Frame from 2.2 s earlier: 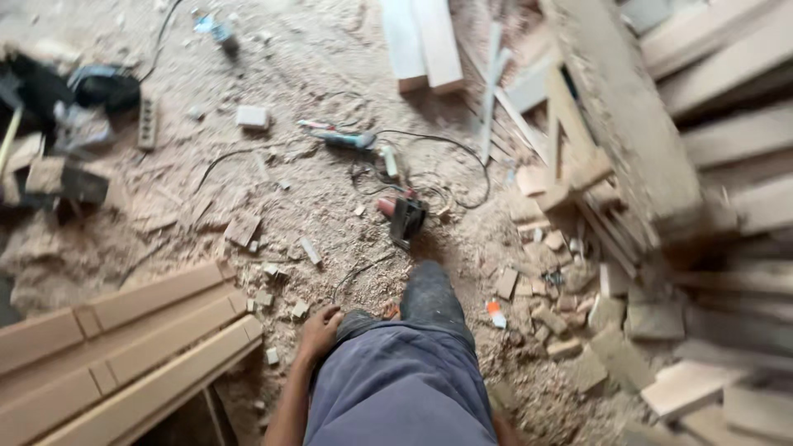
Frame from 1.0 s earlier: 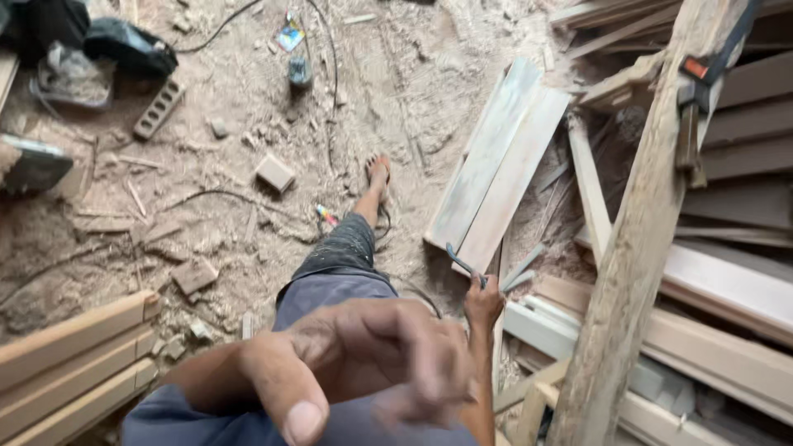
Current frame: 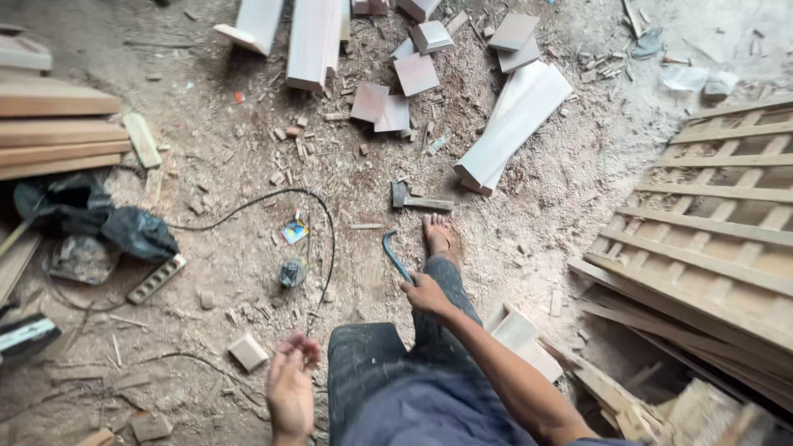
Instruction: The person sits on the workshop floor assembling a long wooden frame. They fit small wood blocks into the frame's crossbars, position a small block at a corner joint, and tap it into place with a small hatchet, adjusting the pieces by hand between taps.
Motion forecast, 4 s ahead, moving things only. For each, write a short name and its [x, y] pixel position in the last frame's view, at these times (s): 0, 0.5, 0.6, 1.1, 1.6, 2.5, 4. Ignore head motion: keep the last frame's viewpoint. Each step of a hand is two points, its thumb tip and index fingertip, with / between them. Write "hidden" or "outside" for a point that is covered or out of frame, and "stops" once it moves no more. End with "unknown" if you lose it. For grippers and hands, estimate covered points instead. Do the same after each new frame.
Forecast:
blue metal pry bar: [396, 260] [408, 180] [411, 169] [414, 171] [414, 174] [405, 181] [393, 184]
square pinkish wood block: [369, 102] [369, 102] [369, 102] [371, 99] [364, 155] [370, 182] [369, 179]
left hand: [301, 352]/[307, 333] [364, 192]/[360, 186] [365, 170]/[360, 162] [364, 127]/[380, 73] [372, 167]/[343, 144] [371, 186]/[357, 178] [363, 164]/[355, 179]
right hand: [397, 276]/[405, 279] [406, 189]/[411, 200] [413, 178]/[421, 185] [419, 176]/[424, 179] [421, 184]/[423, 193] [414, 186]/[419, 199] [400, 190]/[400, 191]

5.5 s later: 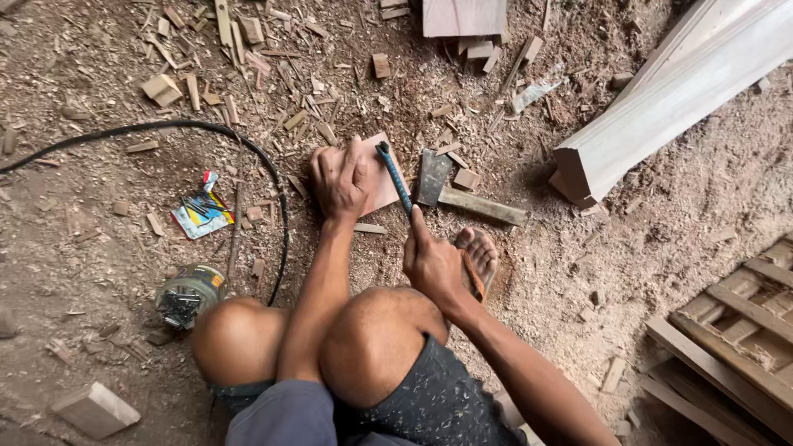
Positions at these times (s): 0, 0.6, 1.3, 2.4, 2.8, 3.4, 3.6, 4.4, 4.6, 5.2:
blue metal pry bar: [399, 183] [407, 182] [409, 184] [413, 181] [426, 188] [427, 187] [427, 186] [462, 217] [461, 216] [453, 207]
square pinkish wood block: [369, 175] [373, 172] [376, 168] [378, 168] [375, 167] [371, 159] [373, 159] [433, 182] [432, 179] [407, 175]
left hand: [368, 146]/[359, 119] [374, 134]/[368, 109] [369, 148]/[366, 126] [367, 136]/[366, 121] [370, 135]/[361, 114] [360, 165]/[317, 140] [365, 167]/[327, 136] [433, 216]/[431, 197] [428, 214]/[436, 192] [401, 196]/[397, 167]
right hand: [411, 238]/[417, 207] [420, 222]/[423, 194] [421, 228]/[423, 194] [429, 202]/[428, 179] [462, 210]/[459, 189] [456, 218]/[452, 198] [456, 216]/[452, 198] [476, 242]/[472, 223] stops

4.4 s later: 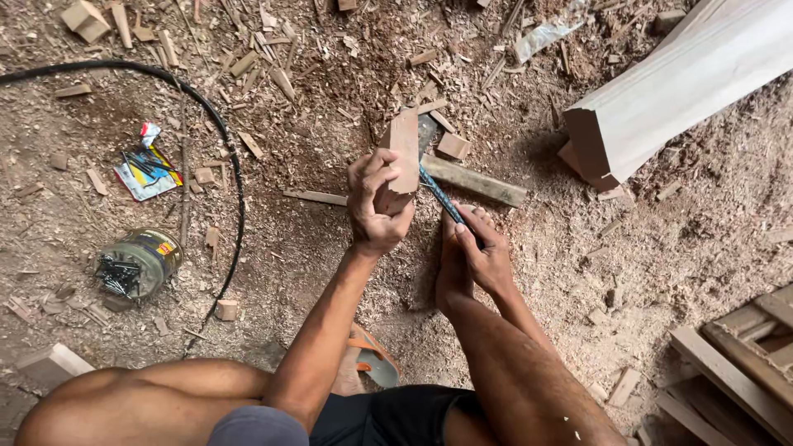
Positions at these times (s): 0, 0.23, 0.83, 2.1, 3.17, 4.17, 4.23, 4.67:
blue metal pry bar: [441, 198] [441, 197] [434, 186] [579, 243] [573, 226] stops
square pinkish wood block: [401, 154] [400, 150] [371, 143] [373, 186] [421, 101] [423, 105] [424, 106] [419, 78]
left hand: [402, 196]/[394, 172] [398, 193]/[401, 166] [364, 169]/[353, 132] [350, 142]/[351, 140] [405, 53]/[371, 35] [408, 66]/[378, 49] [408, 65]/[377, 46] [406, 36]/[374, 6]
right hand: [460, 229]/[458, 207] [459, 229]/[456, 206] [458, 223]/[456, 204] [594, 268]/[601, 264] outside unknown

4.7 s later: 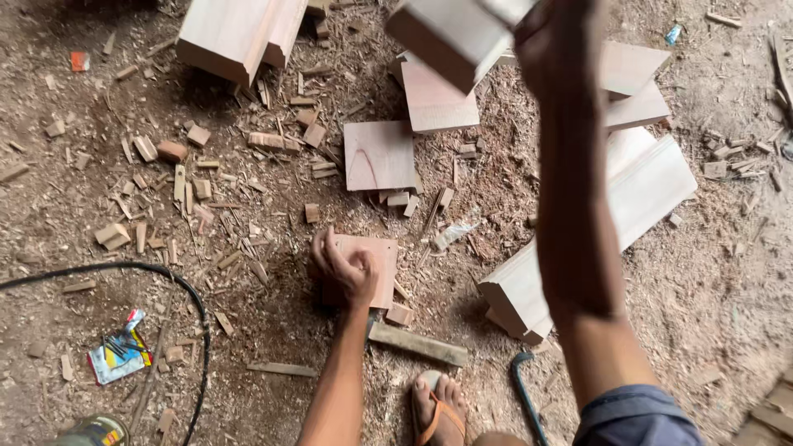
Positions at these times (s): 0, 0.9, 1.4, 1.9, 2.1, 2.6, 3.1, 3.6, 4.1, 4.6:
long two-plank wooden frame: [465, 31] [353, 166] [271, 367] [232, 434] outside outside outside outside outside outside
small hatchet with wooden handle: [399, 338] [399, 338] [399, 338] [399, 338] [399, 338] [399, 338] [396, 317] [398, 308] [399, 304] [397, 320]
left hand: [355, 243]/[331, 226] [226, 365]/[243, 318] outside outside outside outside outside outside outside/[202, 427] [144, 316]/[150, 315]
right hand: outside [507, 21]/[495, 14] [344, 307]/[318, 306] [316, 320]/[289, 353] [306, 333]/[277, 369] [389, 326]/[405, 320] [396, 324]/[408, 293] [399, 316]/[416, 295] [399, 315]/[422, 294] [396, 329]/[415, 305]

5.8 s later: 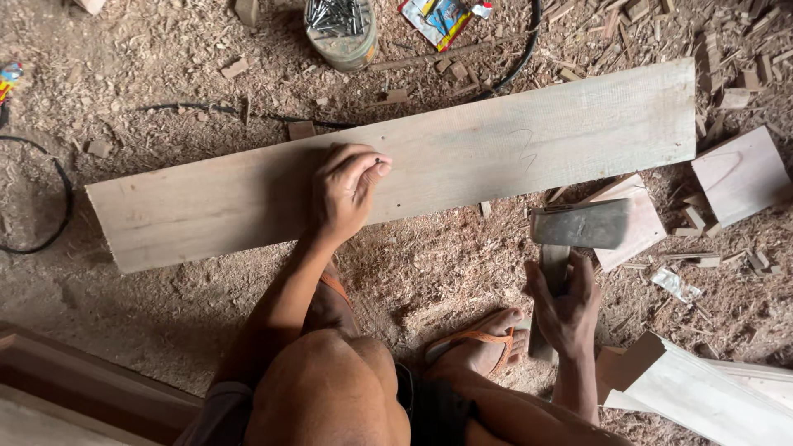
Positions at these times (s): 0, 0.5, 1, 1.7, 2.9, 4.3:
small hatchet with wooden handle: [564, 248] [509, 223] [453, 183] [665, 218] [441, 189] [443, 177]
small metal nail: [378, 162] [390, 165] [394, 167] stops
left hand: [384, 163]/[383, 160] [392, 169]/[390, 164] [392, 171]/[393, 167] [347, 111]/[342, 128] [356, 107]/[349, 146] [351, 113]/[339, 157]
right hand: [531, 266]/[545, 259] [469, 230]/[471, 209] [443, 212]/[452, 192] [496, 211]/[480, 227] [455, 225]/[468, 215] [453, 217]/[468, 218]

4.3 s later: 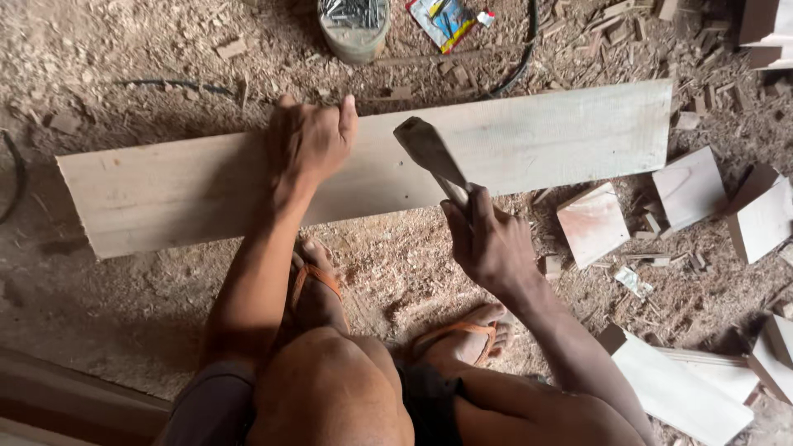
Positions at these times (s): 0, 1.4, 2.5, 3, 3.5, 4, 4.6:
long two-plank wooden frame: [384, 165] [378, 166] [400, 161] [399, 155] stops
small hatchet with wooden handle: [442, 171] [469, 309] [473, 299] [475, 297] [481, 296] [528, 227] [549, 219]
left hand: [352, 101]/[334, 145] [371, 197]/[375, 173] [382, 198]/[412, 163] [426, 29]/[436, 34] [438, 28]/[440, 23] [389, 148]/[388, 143] [402, 155]/[396, 147]
right hand: [452, 210]/[463, 212] [460, 331]/[465, 321] [457, 349]/[451, 327] [458, 336]/[459, 330] [460, 330]/[462, 334] [491, 266]/[498, 266] [481, 228]/[499, 197]

